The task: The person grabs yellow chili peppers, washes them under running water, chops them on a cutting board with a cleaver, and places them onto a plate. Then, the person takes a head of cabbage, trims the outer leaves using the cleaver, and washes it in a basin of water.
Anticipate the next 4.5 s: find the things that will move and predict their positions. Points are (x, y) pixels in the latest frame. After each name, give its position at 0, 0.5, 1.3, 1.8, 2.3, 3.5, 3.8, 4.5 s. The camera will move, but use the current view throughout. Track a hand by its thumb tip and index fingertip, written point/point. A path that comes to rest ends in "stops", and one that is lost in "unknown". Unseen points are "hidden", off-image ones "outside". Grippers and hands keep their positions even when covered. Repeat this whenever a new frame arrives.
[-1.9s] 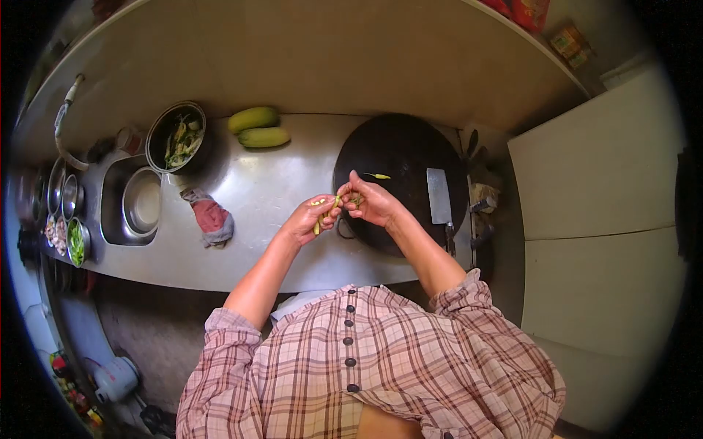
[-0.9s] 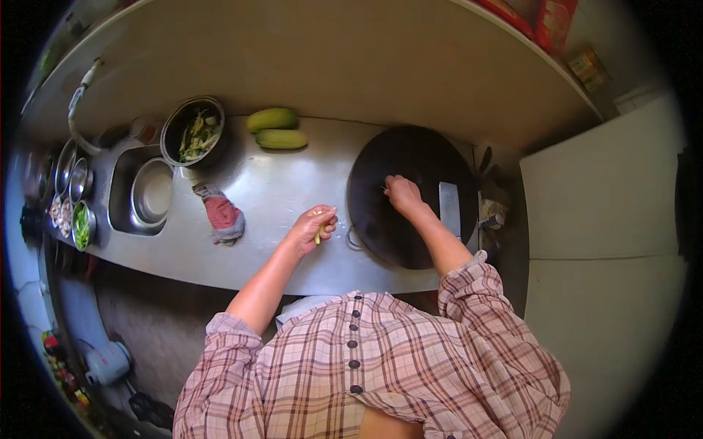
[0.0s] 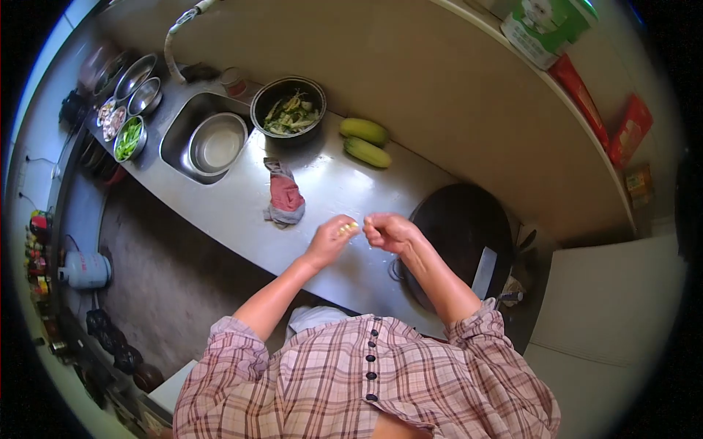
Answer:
bunch of yellow chili peppers: (347, 228) (314, 252) (397, 264) (443, 268) (441, 265) stops
steel cleaver with dark handle: (484, 273) (485, 274) (487, 276) (483, 280) (453, 271) (454, 259) (458, 252) (451, 256)
left hand: (356, 228)/(354, 226) (314, 232)/(315, 235) (443, 269)/(443, 261) (439, 282)/(454, 253) (436, 272)/(448, 255) (435, 265)/(442, 257) stops
right hand: (369, 221)/(370, 223) (287, 82)/(309, 61) (476, 302)/(493, 296) (467, 300)/(472, 298) (442, 294)/(444, 297) (439, 288)/(443, 286) (444, 281)/(449, 279) (437, 288)/(442, 285)

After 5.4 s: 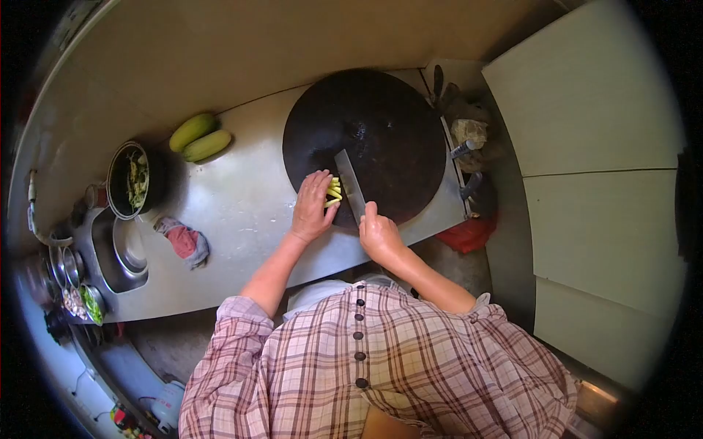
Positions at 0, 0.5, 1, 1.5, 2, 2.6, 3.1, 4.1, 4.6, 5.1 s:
bunch of yellow chili peppers: (334, 191) (335, 187) (339, 183) stops
steel cleaver with dark handle: (350, 185) (345, 188) (336, 164) (339, 188) (327, 172) (334, 191) (334, 188) (330, 192) (324, 185) (326, 194)
left hand: (334, 199)/(332, 178) (333, 194)/(331, 179) (333, 194)/(332, 182) (329, 195)/(326, 181) (330, 192)/(328, 184) (323, 198)/(319, 186) (324, 196)/(322, 185) (320, 201)/(315, 190) stops
right hand: (362, 221)/(371, 215) (362, 226)/(366, 218) (349, 200)/(353, 193) (357, 223)/(361, 215) (343, 211)/(347, 203) (353, 225)/(358, 218) (354, 227)/(358, 217) (352, 225)/(354, 216) (344, 219)/(347, 210) (351, 227)/(352, 218)

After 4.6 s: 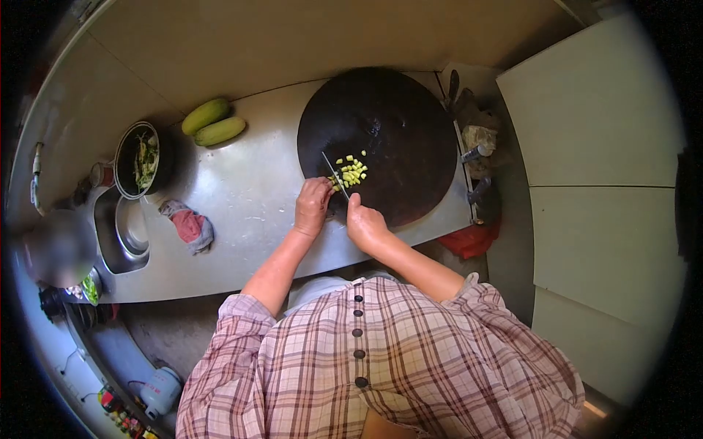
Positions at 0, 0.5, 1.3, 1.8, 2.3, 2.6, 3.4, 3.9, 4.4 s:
bunch of yellow chili peppers: (350, 172) (350, 172) (353, 171) (348, 174) (353, 172) (348, 174) (348, 175) (356, 170) (279, 225)
steel cleaver with dark handle: (336, 178) (339, 187) (340, 176) (336, 192) (332, 176) (331, 187) (386, 171) (374, 186) (356, 175)
left hand: (332, 191)/(330, 185) (330, 194)/(327, 186) (329, 197)/(325, 187) (325, 197)/(322, 193) (325, 197)/(325, 194) (323, 198)/(320, 192) (334, 189)/(328, 172) (363, 180)/(358, 144) (357, 167)/(354, 145)
right hand: (354, 213)/(357, 205) (361, 222)/(363, 213) (353, 207)/(361, 204) (359, 226)/(361, 219) (347, 204)/(355, 199) (354, 220)/(357, 213) (388, 191)/(388, 195) (373, 203)/(368, 201) (341, 199)/(339, 195)

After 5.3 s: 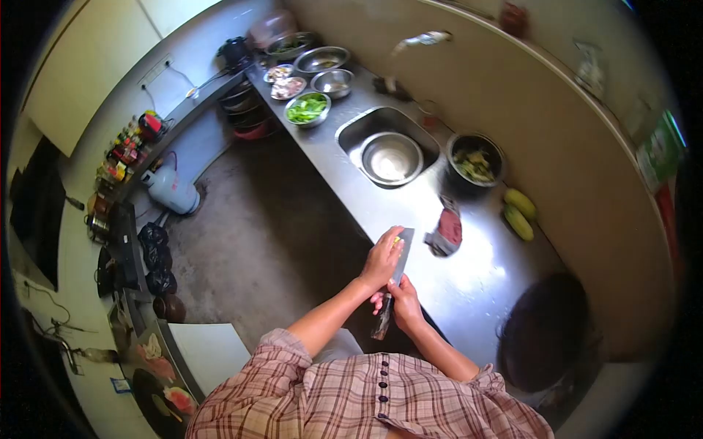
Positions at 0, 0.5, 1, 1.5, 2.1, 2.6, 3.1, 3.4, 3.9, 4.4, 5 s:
bunch of yellow chili peppers: (397, 240) (262, 169) (255, 102) (277, 65) (281, 70) stops
steel cleaver with dark handle: (402, 259) (260, 176) (252, 101) (274, 63) (281, 63) (282, 61) (281, 58) (290, 56) (331, 118) (351, 167) (388, 149)
left hand: (400, 243)/(399, 230) (254, 163)/(258, 157) (248, 94)/(250, 93) (274, 61)/(275, 58) (282, 63)/(284, 61) (276, 63)/(279, 62) (264, 66)/(265, 65) (250, 81)/(251, 82) (269, 118)/(271, 120) (309, 144)/(312, 146) (386, 158)/(385, 158)
right hand: (389, 280)/(385, 278) (252, 190)/(250, 193) (245, 108)/(243, 111) (265, 68)/(265, 69) (276, 67)/(277, 68) (279, 65)/(280, 67) (279, 62)/(279, 64) (287, 61)/(289, 63) (312, 136)/(326, 137) (327, 187)/(345, 185) (376, 159)/(375, 164)

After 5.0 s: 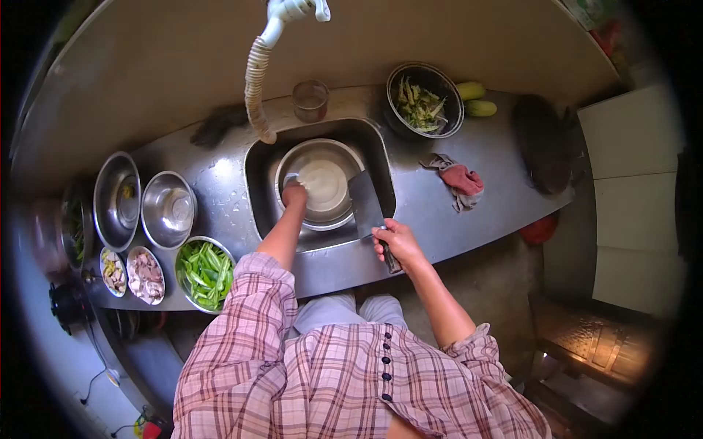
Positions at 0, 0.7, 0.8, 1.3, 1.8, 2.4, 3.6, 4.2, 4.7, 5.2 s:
steel cleaver with dark handle: (366, 205) (355, 182) (360, 180) (333, 179) (391, 189) (425, 196) stops
left hand: (301, 184)/(298, 184) (332, 175)/(328, 165) (314, 180)/(308, 177) (357, 189)/(366, 187) (316, 201)/(317, 195) (329, 219)/(321, 201) (382, 274)/(379, 257) (371, 307)/(363, 283) (314, 336)/(303, 320) (230, 308)/(238, 298)
right hand: (372, 230)/(378, 233) (367, 206)/(371, 202) (369, 211)/(367, 205) (371, 212)/(356, 196) (419, 232)/(411, 212) (460, 213)/(461, 199) (470, 221)/(471, 213) (453, 267)/(454, 266) (402, 272)/(399, 269) (380, 249)/(377, 245)

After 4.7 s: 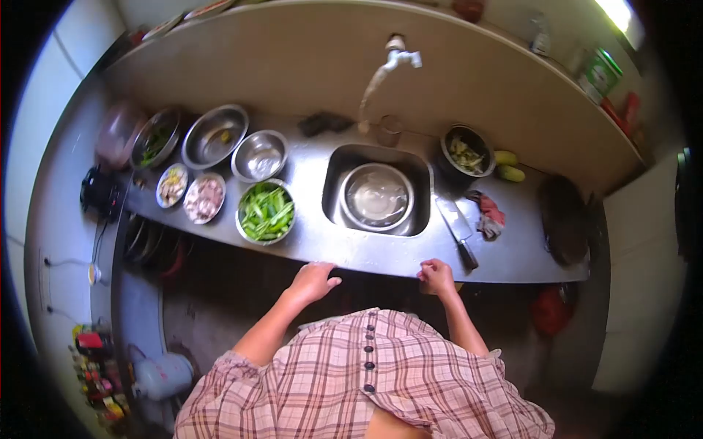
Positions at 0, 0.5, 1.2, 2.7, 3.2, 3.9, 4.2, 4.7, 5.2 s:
round steel washing basin: (376, 198) (376, 198) (376, 195) (382, 189) (377, 169) stops
head of green cabbage: outside outside outside outside outside outside (287, 0) (358, 168) (361, 166)
left hand: (338, 281)/(334, 267) (273, 243)/(282, 243) (252, 242)/(251, 236) (307, 244)/(311, 248) (268, 60)/(239, 41) outside outside (361, 162)/(350, 153) (367, 165)/(355, 150)
right hand: (424, 267)/(422, 265) (411, 243)/(409, 241) (404, 218)/(405, 220) (404, 210)/(403, 214) (408, 200)/(418, 189) (416, 218)/(425, 209) (401, 183)/(406, 176) (412, 54)/(411, 71) (413, 61)/(415, 70)

